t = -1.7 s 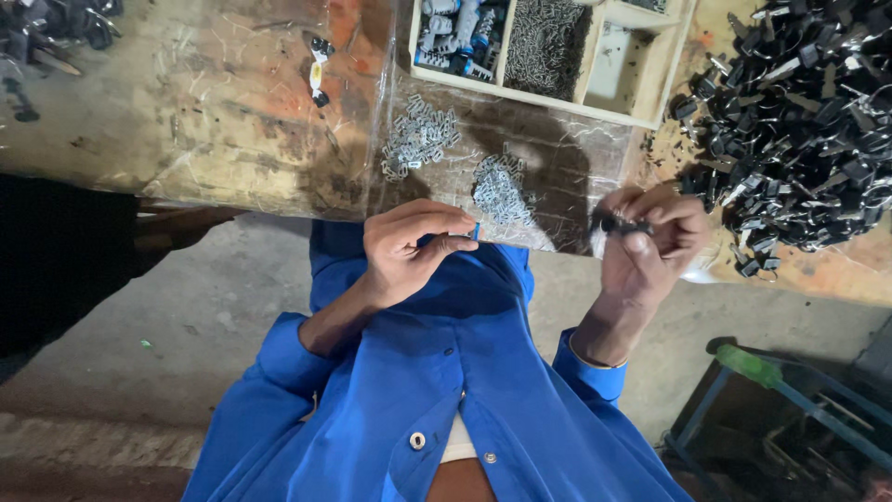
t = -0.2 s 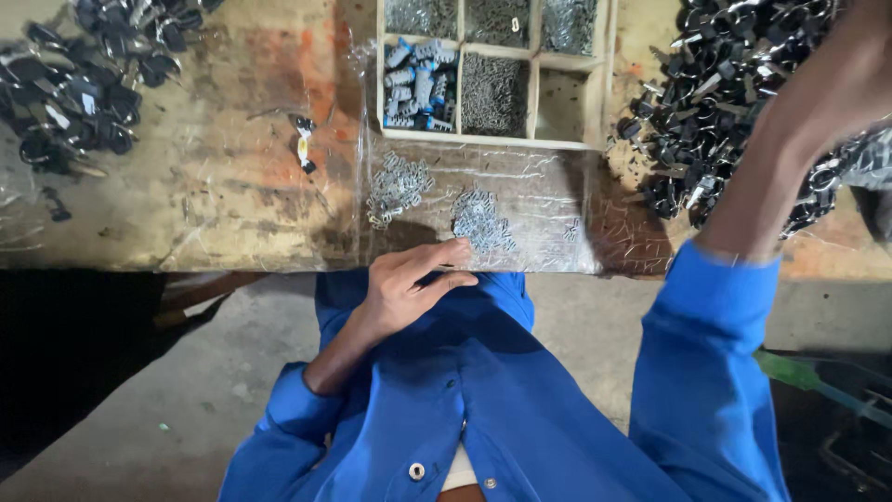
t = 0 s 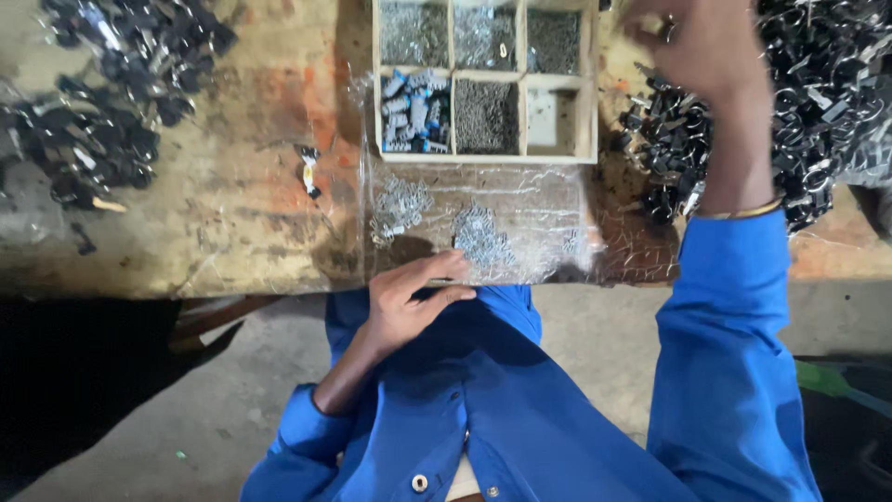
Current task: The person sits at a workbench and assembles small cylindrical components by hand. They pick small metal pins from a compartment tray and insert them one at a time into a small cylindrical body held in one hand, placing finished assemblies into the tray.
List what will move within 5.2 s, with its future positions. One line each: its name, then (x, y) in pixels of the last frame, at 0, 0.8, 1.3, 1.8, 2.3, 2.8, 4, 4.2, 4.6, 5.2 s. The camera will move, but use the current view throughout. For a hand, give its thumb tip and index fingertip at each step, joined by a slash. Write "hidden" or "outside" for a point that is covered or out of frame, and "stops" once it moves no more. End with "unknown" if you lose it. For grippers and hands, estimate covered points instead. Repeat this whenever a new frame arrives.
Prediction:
metal lock cylinder with blue cap: hidden hidden hidden hidden (483, 112) (476, 73) (477, 90) (479, 89) (477, 90) (481, 82)
left hand: (469, 290)/(457, 252) (424, 149)/(420, 124) (455, 148)/(428, 148) (451, 144)/(433, 135) (473, 118)/(477, 93) (465, 95)/(465, 65) (475, 105)/(469, 89) stops
right hand: (631, 36)/(613, 33) (715, 173)/(724, 181) (584, 197)/(584, 182) (557, 193)/(547, 173) (504, 123)/(510, 109) (500, 80)/(507, 66) (494, 86)/(485, 75) (493, 84)/(486, 75) (495, 87)/(486, 79) (503, 92)/(502, 66)

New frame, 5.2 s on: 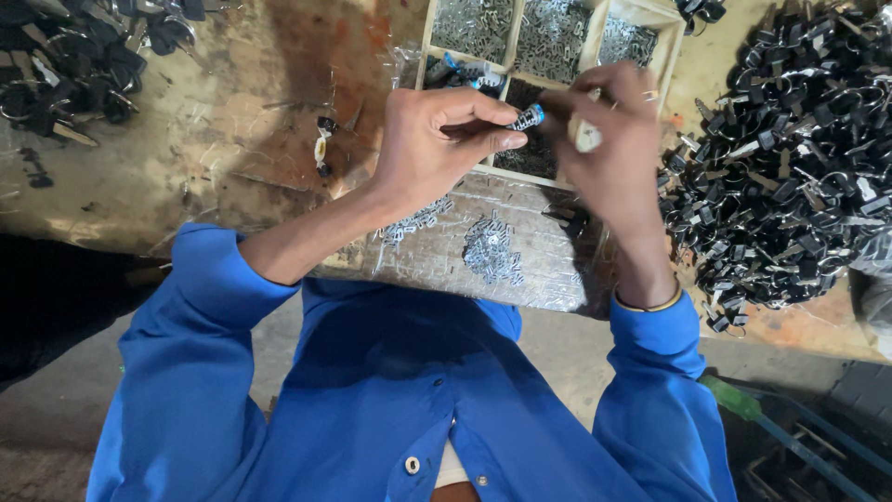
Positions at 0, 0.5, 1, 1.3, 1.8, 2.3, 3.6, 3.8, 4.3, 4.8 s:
metal lock cylinder with blue cap: (525, 119) (526, 118) (519, 131) (519, 132) (517, 129) (519, 132) (522, 137) stops
right hand: (543, 127)/(550, 101) (558, 116)/(563, 108) (533, 133)/(527, 118) (532, 129)/(528, 114) (530, 137)/(535, 115) (533, 139)/(539, 120) (540, 143)/(549, 125) (534, 142)/(540, 127) (531, 139)/(532, 127) (539, 139)/(538, 122)

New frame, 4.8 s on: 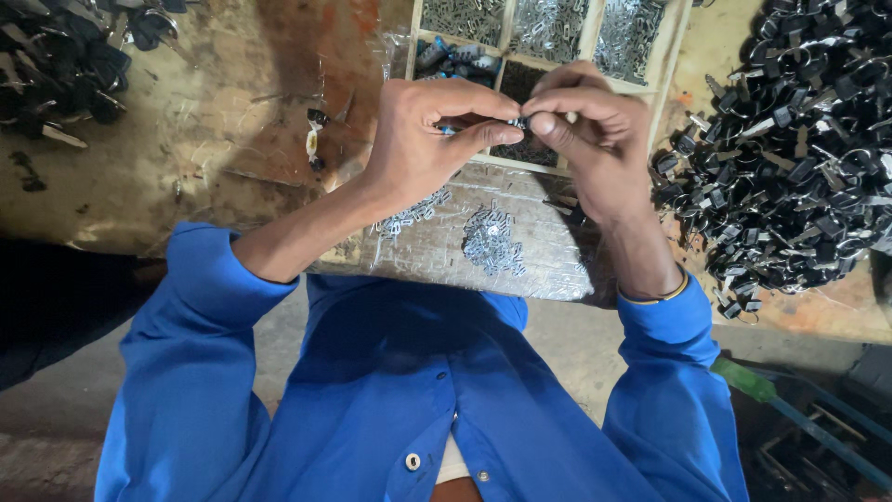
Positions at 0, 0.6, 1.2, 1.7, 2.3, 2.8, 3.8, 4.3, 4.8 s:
right hand: (537, 122)/(535, 104) (534, 127)/(528, 107) (547, 109)/(540, 87) (558, 96)/(568, 96) (542, 108)/(549, 99) (533, 111)/(539, 99) (548, 116)/(551, 97) (592, 130)/(601, 126) (557, 246)/(561, 230)

